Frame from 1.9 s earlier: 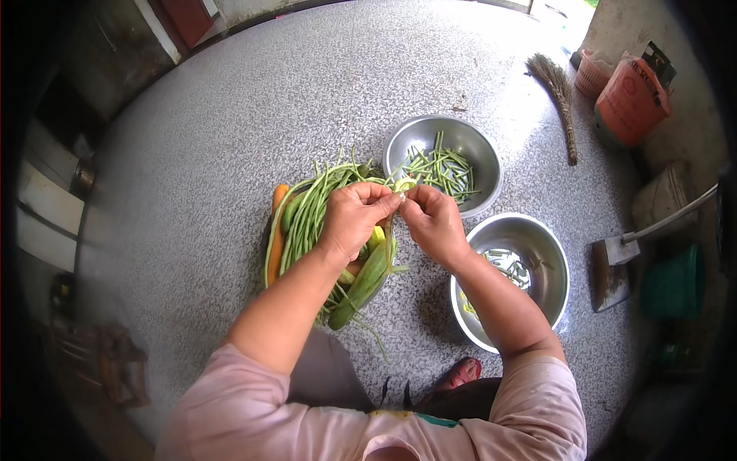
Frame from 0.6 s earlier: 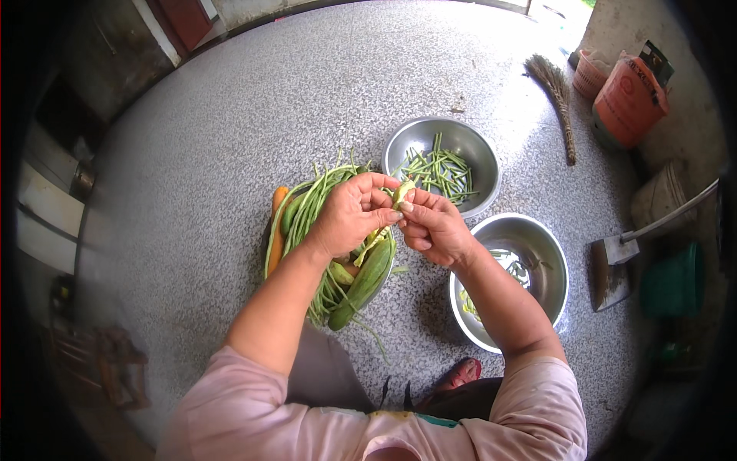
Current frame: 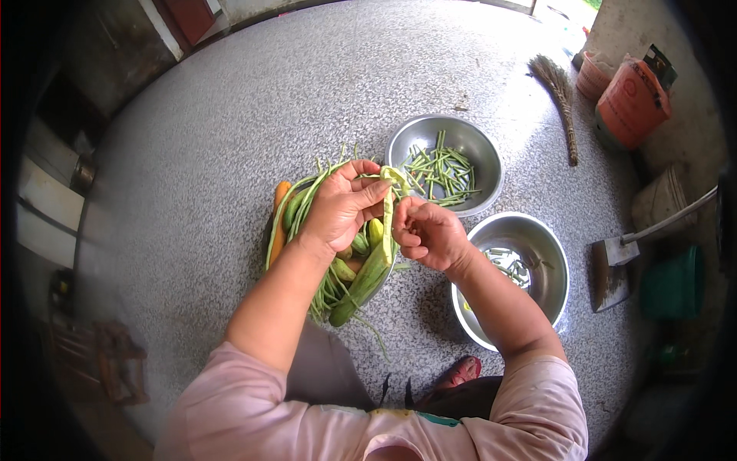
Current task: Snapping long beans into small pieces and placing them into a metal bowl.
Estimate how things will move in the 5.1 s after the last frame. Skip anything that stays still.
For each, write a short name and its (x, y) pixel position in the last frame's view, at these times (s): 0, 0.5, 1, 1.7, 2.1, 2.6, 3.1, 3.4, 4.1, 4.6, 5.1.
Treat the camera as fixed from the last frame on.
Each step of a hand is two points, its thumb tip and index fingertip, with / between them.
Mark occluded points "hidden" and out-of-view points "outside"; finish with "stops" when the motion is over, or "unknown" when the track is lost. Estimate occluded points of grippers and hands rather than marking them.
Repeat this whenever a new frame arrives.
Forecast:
split pale green bean pod: (389, 188) (394, 193) (387, 195) (396, 194) (397, 188) (401, 188) (406, 169) (399, 181) (407, 177) (409, 181) (397, 188)
left hand: (381, 181)/(377, 168) (400, 193)/(398, 197) (393, 199)/(393, 207) (399, 204)/(394, 207) (402, 198)/(403, 201) (387, 191)/(389, 195) (388, 176)/(390, 178) (387, 185)/(387, 186) (399, 182)/(403, 192) (393, 182)/(399, 193) (391, 190)/(390, 193)
right hand: (414, 200)/(401, 212) (397, 211)/(395, 221) (398, 211)/(396, 219) (402, 209)/(398, 217) (402, 203)/(400, 212) (407, 199)/(403, 204) (481, 150)/(475, 145) (404, 186)/(397, 193) (410, 178)/(401, 188) (403, 185)/(398, 194) (402, 186)/(394, 196)

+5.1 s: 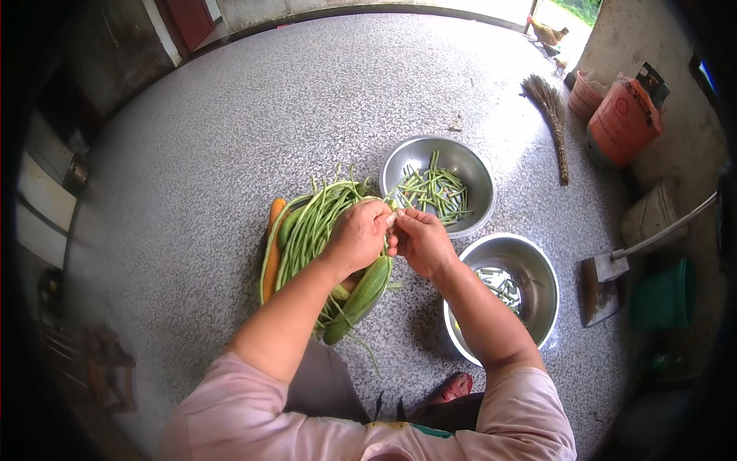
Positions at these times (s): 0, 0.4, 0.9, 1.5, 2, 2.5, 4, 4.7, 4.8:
split pale green bean pod: (394, 212) (399, 210) (400, 209) (390, 214) (382, 239) (350, 206) (408, 4) hidden hidden
left hand: (388, 214)/(386, 217) (388, 212)/(396, 218) (389, 212)/(394, 219) (386, 220)/(385, 229) (386, 229)/(383, 244) (345, 187)/(343, 202) (267, 262)/(256, 257) (290, 247)/(273, 253) (299, 254)/(280, 258)
right hand: (398, 210)/(391, 220) (400, 216)/(398, 223) (399, 217)/(400, 221) (399, 230)/(396, 224) (385, 239)/(379, 245) (388, 252)/(379, 251) (490, 67)/(487, 78) (447, 236)/(445, 234) (447, 244)/(447, 242)

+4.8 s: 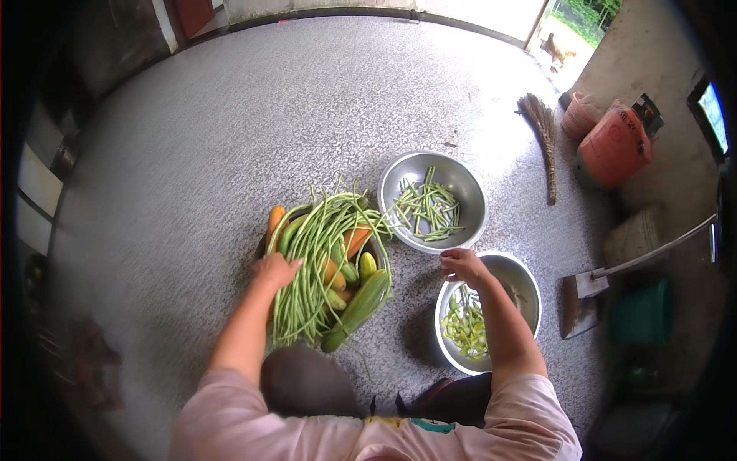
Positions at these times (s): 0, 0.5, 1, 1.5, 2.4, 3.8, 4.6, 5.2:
thick pale long bean: hidden hidden (288, 281) (314, 256) (336, 297) (376, 261) (408, 280) (412, 264)
left hand: (299, 263)/(279, 266) (296, 264)/(286, 262) (292, 263)/(292, 268) (263, 177)/(279, 175) (258, 194)/(283, 195) (337, 204)/(356, 201) (406, 263)/(419, 248) (431, 294)/(436, 262)
right hand: (442, 260)/(441, 257) (433, 268)/(432, 263) (425, 280)/(426, 271) (392, 266)/(386, 274) (401, 298)/(381, 312) (425, 338)/(424, 323) (451, 268)/(449, 261) (459, 321)/(436, 325)

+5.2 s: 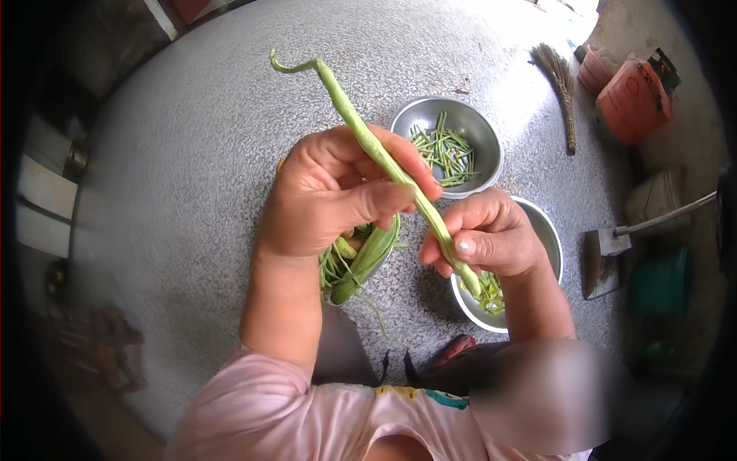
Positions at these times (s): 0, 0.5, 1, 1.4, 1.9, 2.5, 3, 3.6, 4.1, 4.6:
thick pale long bean: (389, 167) (344, 172) (341, 163) (359, 137) (333, 146) (401, 156) (391, 143) (378, 140) (354, 161) (380, 137)
handful of short bean pieces: hidden hidden hidden hidden (487, 187) (500, 252) (494, 241) (487, 229) (479, 239) (484, 219)
left hand: (407, 192)/(415, 161) (292, 143)/(340, 133) (245, 102)/(283, 94) (286, 92)/(305, 87) (232, 94)/(243, 79) (374, 112)/(383, 113) (372, 132)/(395, 93) (404, 161)/(417, 136) (307, 131)/(343, 123) (315, 110)/(344, 102)
right hand: (455, 243)/(430, 250) (468, 243)/(438, 276) (448, 282)/(440, 271) (458, 235)/(466, 227) (493, 177)/(467, 156) (450, 251)/(461, 255) (500, 240)/(493, 234) (464, 251)/(433, 252) (467, 258)/(434, 278) (510, 226)/(477, 258)

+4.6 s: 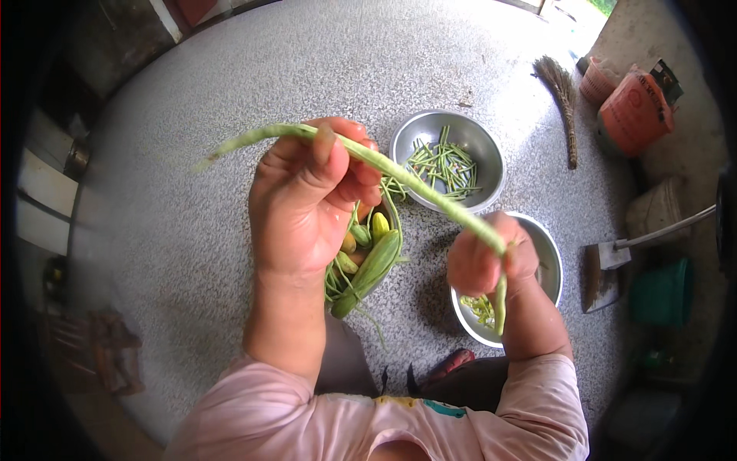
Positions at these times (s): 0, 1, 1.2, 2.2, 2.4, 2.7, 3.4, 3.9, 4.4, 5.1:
thick pale long bean: (389, 168) (413, 221) (410, 233) (364, 188) (361, 187) (383, 192) (386, 187) (397, 211) (447, 236) (423, 209)
handful of short bean pieces: (489, 247) (496, 211) (495, 222) (484, 233) (477, 276) (483, 294) (501, 280) (504, 226) (489, 233) (485, 241)
left hand: (323, 141)/(353, 131) (418, 229)/(419, 184) (403, 246)/(418, 195) (287, 200)/(332, 137) (301, 132)/(323, 124) (332, 132)/(354, 129) (323, 125)/(344, 122) (353, 168)/(379, 158) (419, 211)/(429, 185) (402, 168)/(412, 164)
right hand: (516, 257)/(481, 286) (480, 217)/(471, 229) (477, 235)/(468, 249) (459, 251)/(448, 257) (436, 294)/(433, 280) (447, 308)/(442, 293) (458, 295)/(455, 276) (525, 193)/(506, 199) (475, 237)/(463, 262) (438, 284)/(445, 272)

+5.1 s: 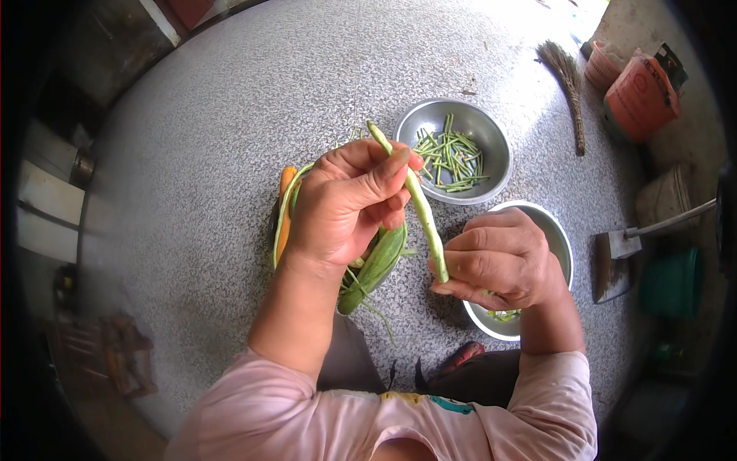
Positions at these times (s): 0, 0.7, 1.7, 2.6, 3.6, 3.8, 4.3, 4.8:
thick pale long bean: (419, 202) (383, 200) (421, 159) (433, 224) (452, 222) (449, 224) (505, 170) (493, 151)
handful of short bean pieces: (486, 235) (480, 246) (516, 223) (505, 201) (478, 197) (470, 192) (507, 189) (498, 155)
left hand: (394, 158)/(405, 154) (317, 164)/(349, 135) (375, 137)/(391, 127) (421, 181)/(432, 191) (449, 203)/(444, 195) (439, 187)/(441, 178) (447, 227)/(448, 220) (460, 315)/(458, 315)
right hand: (438, 281)/(445, 268) (524, 204)/(482, 213) (481, 218)/(478, 213) (474, 187)/(471, 200) (453, 191)/(447, 196) (447, 187)/(441, 189) (518, 155)/(507, 156) (532, 139)/(520, 153)

